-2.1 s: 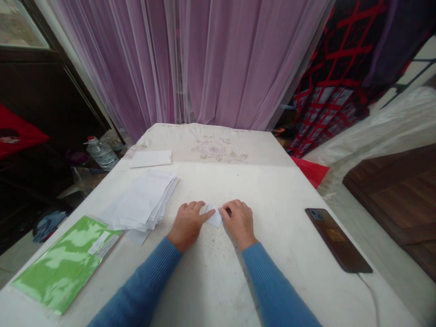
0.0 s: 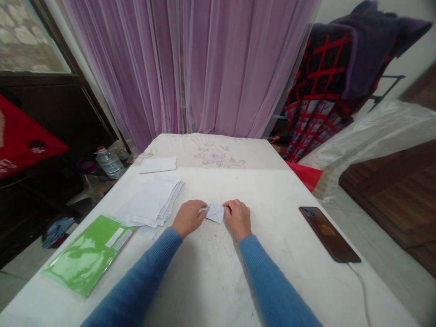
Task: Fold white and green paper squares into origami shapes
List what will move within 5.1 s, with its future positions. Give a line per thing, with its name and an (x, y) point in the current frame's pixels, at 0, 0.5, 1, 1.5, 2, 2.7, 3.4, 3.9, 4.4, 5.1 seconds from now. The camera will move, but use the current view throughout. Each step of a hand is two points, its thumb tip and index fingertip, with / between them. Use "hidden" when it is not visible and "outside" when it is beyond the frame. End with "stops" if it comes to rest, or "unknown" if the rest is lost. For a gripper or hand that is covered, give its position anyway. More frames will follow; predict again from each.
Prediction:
folded white origami paper: (215, 213) (216, 214) (217, 214) (222, 206) (217, 207) (216, 218) (219, 212) stops
left hand: (203, 211)/(207, 207) (209, 209)/(207, 207) (209, 207)/(210, 205) (217, 210)/(217, 207) (210, 207)/(216, 206) (210, 219)/(213, 217) (214, 215)/(215, 217) (215, 212)/(211, 213) (215, 209)/(211, 212) (212, 210)/(210, 210)
right hand: (227, 207)/(223, 207) (227, 207)/(223, 207) (227, 205)/(223, 205) (224, 207)/(223, 205) (224, 208)/(219, 206) (226, 218)/(216, 216) (227, 218)/(224, 218) (228, 216)/(228, 220) (228, 215)/(229, 222) (229, 216)/(225, 216)

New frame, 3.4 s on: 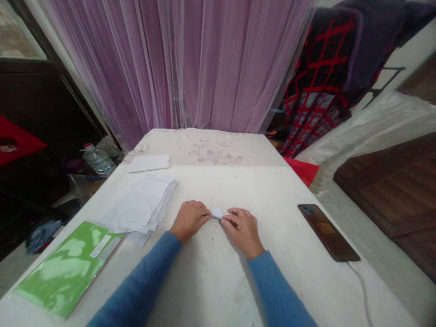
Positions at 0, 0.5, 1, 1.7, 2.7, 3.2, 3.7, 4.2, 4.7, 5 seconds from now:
left hand: (211, 216)/(212, 218) (212, 213)/(208, 214) (212, 210)/(207, 213) (209, 211)/(206, 211) (209, 210)/(216, 209) (206, 216)/(219, 208) (192, 218)/(212, 213) (192, 218)/(208, 213) (199, 219)/(207, 215) (211, 218)/(215, 206)
right hand: (225, 220)/(222, 219) (226, 217)/(226, 222) (226, 216)/(226, 223) (227, 217)/(222, 217) (229, 221)/(224, 219) (231, 221)/(226, 218) (230, 220)/(224, 214) (226, 226)/(214, 218) (241, 232)/(226, 217) (239, 229)/(228, 218)

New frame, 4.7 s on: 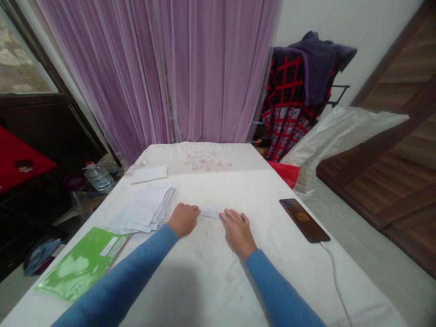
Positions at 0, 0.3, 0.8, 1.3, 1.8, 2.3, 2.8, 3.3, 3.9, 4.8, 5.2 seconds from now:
folded white origami paper: (209, 213) (212, 214) (211, 211) (207, 206) (210, 199) (208, 202) (208, 203) (209, 203) (214, 209) (213, 206) (211, 203)
left hand: (194, 218)/(201, 215) (205, 217)/(208, 207) (203, 214)/(206, 213) (204, 208)/(203, 200) (210, 200)/(208, 202) (209, 203)/(207, 207) (208, 202)/(207, 207) (208, 201)/(206, 206) (212, 208)/(212, 212) (214, 206)/(215, 211) (210, 202)/(209, 207)
right hand: (231, 227)/(218, 215) (229, 225)/(219, 216) (218, 223)/(218, 204) (212, 206)/(210, 208) (212, 199)/(213, 199) (210, 201)/(211, 205) (211, 201)/(210, 206) (211, 205)/(208, 207) (215, 200)/(215, 205) (216, 198)/(218, 196) (217, 196)/(217, 200)

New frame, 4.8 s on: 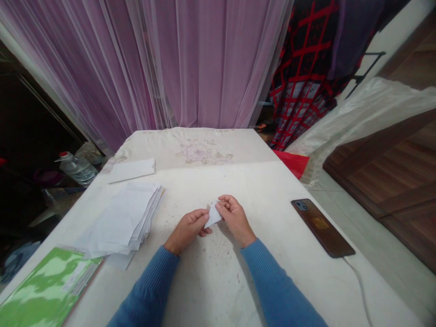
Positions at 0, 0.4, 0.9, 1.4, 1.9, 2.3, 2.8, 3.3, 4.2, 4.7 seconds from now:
left hand: (213, 216)/(214, 219) (208, 212)/(207, 214) (208, 210)/(208, 213) (210, 214)/(209, 205) (209, 216)/(211, 208) (207, 217)/(210, 206) (206, 217)/(209, 206) (201, 216)/(205, 206) (195, 222)/(209, 212) (204, 219)/(209, 214)
right hand: (215, 205)/(219, 200) (218, 204)/(216, 206) (214, 209)/(215, 208) (211, 211)/(209, 210) (211, 212)/(208, 211) (211, 212)/(208, 210) (214, 212)/(210, 211) (215, 214)/(207, 208) (218, 217)/(207, 214) (211, 216)/(209, 216)

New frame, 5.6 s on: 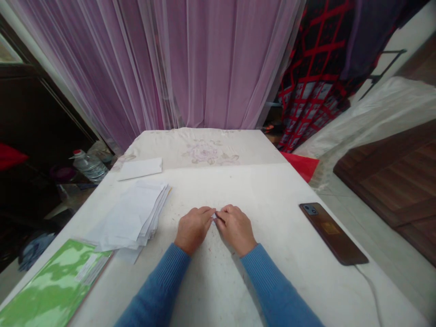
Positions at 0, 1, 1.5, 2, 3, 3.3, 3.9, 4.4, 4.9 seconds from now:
left hand: (211, 218)/(215, 210) (211, 225)/(216, 211) (208, 232)/(215, 219) (207, 238)/(211, 223) (208, 227)/(214, 216) (207, 223)/(212, 214) (200, 224)/(207, 213) (205, 228)/(204, 216) (207, 222)/(207, 216)
right hand: (217, 219)/(217, 220) (219, 223)/(217, 212) (220, 223)/(217, 212) (215, 225)/(213, 211) (217, 238)/(213, 223) (218, 240)/(213, 225) (217, 238)/(213, 225) (221, 231)/(217, 213) (218, 225)/(213, 217)

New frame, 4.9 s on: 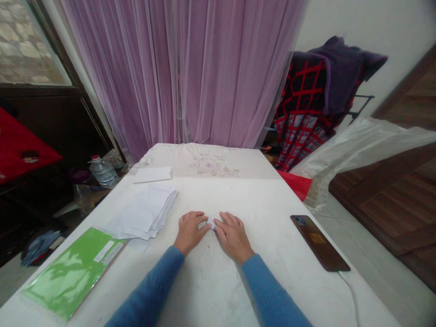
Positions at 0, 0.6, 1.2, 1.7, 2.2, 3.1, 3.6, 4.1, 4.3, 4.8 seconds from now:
folded white origami paper: (211, 223) (216, 214) (213, 214) (213, 217) (214, 213) (215, 212) (214, 213) stops
left hand: (208, 224)/(208, 220) (210, 213)/(212, 207) (211, 211)/(213, 212) (212, 209)/(211, 213) (207, 206)/(206, 209) (199, 210)/(201, 211) (199, 213)/(201, 209) (199, 215)/(211, 215) (201, 215)/(212, 215) (212, 217)/(211, 216)
right hand: (217, 228)/(213, 221) (222, 214)/(217, 210) (217, 211)/(213, 212) (219, 211)/(216, 214) (223, 207)/(221, 210) (231, 209)/(228, 212) (228, 211)/(226, 213) (226, 217)/(220, 217) (221, 214)/(220, 216) (220, 217)/(220, 218)

